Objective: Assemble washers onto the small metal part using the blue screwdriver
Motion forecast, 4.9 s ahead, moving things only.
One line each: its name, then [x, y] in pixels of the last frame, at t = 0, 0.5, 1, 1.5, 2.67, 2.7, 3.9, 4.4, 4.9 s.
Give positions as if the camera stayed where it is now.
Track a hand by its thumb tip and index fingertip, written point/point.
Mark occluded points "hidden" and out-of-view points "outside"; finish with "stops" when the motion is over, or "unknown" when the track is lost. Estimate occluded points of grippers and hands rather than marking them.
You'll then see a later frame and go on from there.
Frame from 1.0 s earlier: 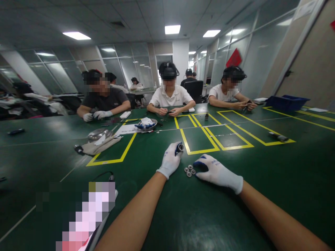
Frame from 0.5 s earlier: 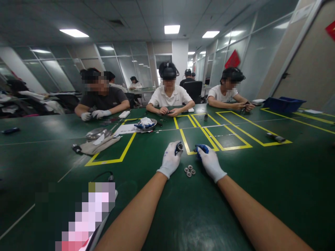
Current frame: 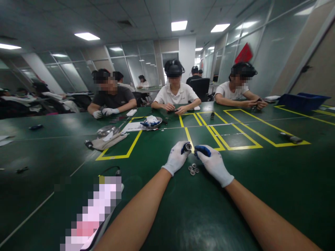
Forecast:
silver metal washer: [195, 149] [194, 149] [192, 148] [190, 149] stops
right hand: [197, 152]/[195, 148] [197, 151]/[196, 148] [194, 151]/[195, 146] [194, 152]/[193, 149] [193, 156]/[192, 150] [192, 156]/[192, 151] [192, 156]/[188, 153] [190, 157]/[187, 155] [190, 158]/[187, 156]

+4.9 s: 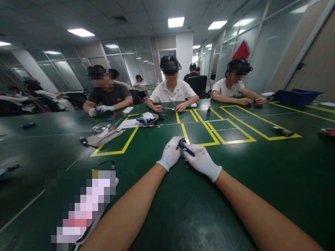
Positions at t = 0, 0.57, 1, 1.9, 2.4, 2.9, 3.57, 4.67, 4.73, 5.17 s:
black cylindrical metal part: [181, 144] [179, 141] [178, 139] [180, 139] [180, 138] [179, 141] [177, 140] [85, 153] [78, 154] [78, 155]
black cylindrical metal part: [283, 131] [283, 131] [283, 131] [277, 132] [269, 132] [205, 145] [194, 145] [191, 146] stops
silver metal washer: [183, 143] [179, 141] [177, 138] [177, 140] [179, 139] [181, 139] [177, 140] hidden hidden hidden
left hand: [181, 146]/[185, 139] [179, 144]/[179, 138] [180, 142]/[179, 135] [179, 142]/[178, 136] [180, 142]/[179, 136] [181, 143]/[182, 137] [178, 143]/[179, 137] unknown
right hand: [185, 151]/[182, 150] [187, 146]/[183, 144] [203, 139]/[203, 136] [268, 132]/[281, 130] [267, 135]/[271, 132] [206, 149]/[204, 143] [191, 147]/[190, 144] stops

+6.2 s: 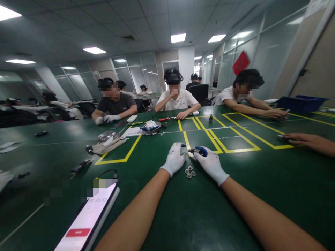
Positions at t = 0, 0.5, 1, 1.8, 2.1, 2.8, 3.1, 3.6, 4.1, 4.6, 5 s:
black cylindrical metal part: [198, 151] [191, 152] [190, 152] [179, 146] [181, 147] [184, 151] stops
silver metal washer: [190, 169] [190, 169] [190, 169] [190, 169] [189, 166] [191, 149] [191, 148] [188, 150] stops
left hand: [184, 153]/[185, 146] [187, 157]/[187, 150] [187, 157]/[191, 145] [185, 147]/[182, 145] [186, 148]/[182, 140] [191, 153]/[188, 149] [192, 154]/[190, 147] [190, 154]/[188, 147] [189, 155]/[189, 146] stops
right hand: [195, 152]/[196, 148] [193, 153]/[193, 150] [190, 154]/[192, 150] [191, 162]/[188, 163] [189, 166]/[189, 170] [194, 151]/[191, 147] [193, 151]/[192, 148] [192, 153]/[189, 150] [192, 153]/[189, 151] [192, 153]/[190, 151] [190, 155]/[188, 152]

